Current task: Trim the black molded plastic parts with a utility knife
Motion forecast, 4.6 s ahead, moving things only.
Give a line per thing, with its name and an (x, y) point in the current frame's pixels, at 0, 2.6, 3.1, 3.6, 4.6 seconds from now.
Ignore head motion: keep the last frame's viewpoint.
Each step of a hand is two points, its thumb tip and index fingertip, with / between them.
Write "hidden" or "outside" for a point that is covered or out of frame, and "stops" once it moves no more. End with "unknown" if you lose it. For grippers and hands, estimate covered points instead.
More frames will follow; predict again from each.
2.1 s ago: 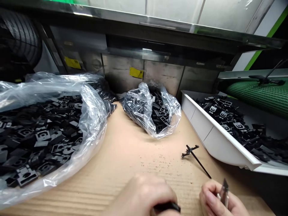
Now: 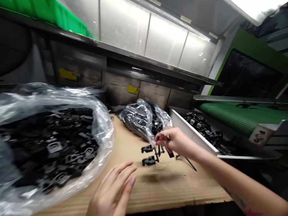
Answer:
utility knife: (167, 138) (180, 170) (176, 173) (181, 167) (176, 173)
black plastic sprue runner: (158, 151) (187, 160) stops
black plastic part with curved end: (149, 161) (165, 174) (166, 173) (166, 172) (162, 172)
black plastic block with hole: (147, 149) (142, 161) stops
flat black plastic lever: (170, 151) (162, 160) stops
left hand: (134, 181)/(137, 169) (167, 174)/(170, 171) (167, 176)/(172, 167) (166, 174)/(171, 167) (165, 173)/(170, 168)
right hand: (157, 140)/(156, 145) (180, 172)/(175, 168) (174, 172)/(168, 173) (174, 170)/(172, 169) (176, 175)/(173, 173)

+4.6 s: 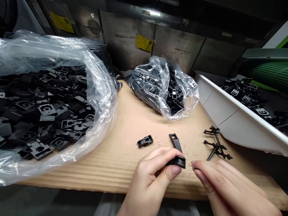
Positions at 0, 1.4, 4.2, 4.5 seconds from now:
utility knife: (200, 170) (198, 178) (207, 197) (205, 189)
black plastic part with curved end: (176, 162) (180, 167) (187, 180) (187, 181)
left hand: (180, 164)/(190, 160) (181, 170)/(194, 165) (179, 176)/(197, 175) (179, 177)/(198, 175)
right hand: (199, 171)/(194, 168) (199, 186)/(188, 171) (208, 197)/(200, 198) (209, 195)/(201, 196)

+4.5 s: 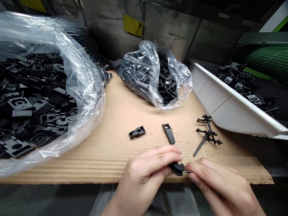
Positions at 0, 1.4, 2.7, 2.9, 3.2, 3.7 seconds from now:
utility knife: (194, 173) (188, 163) (208, 172) (202, 170) (197, 159) (228, 176)
black plastic part with curved end: (176, 168) (171, 154) (173, 158) (172, 156) (174, 163) (175, 171)
left hand: (169, 165)/(186, 162) (167, 155)/(182, 154) (172, 162)/(182, 158) (174, 162)/(180, 156) (171, 155)/(177, 162) (172, 155)/(174, 173)
right hand: (197, 178)/(189, 180) (187, 166)/(181, 152) (186, 165)/(183, 164) (188, 160)/(182, 162) (196, 165)/(185, 154) (191, 180)/(188, 179)

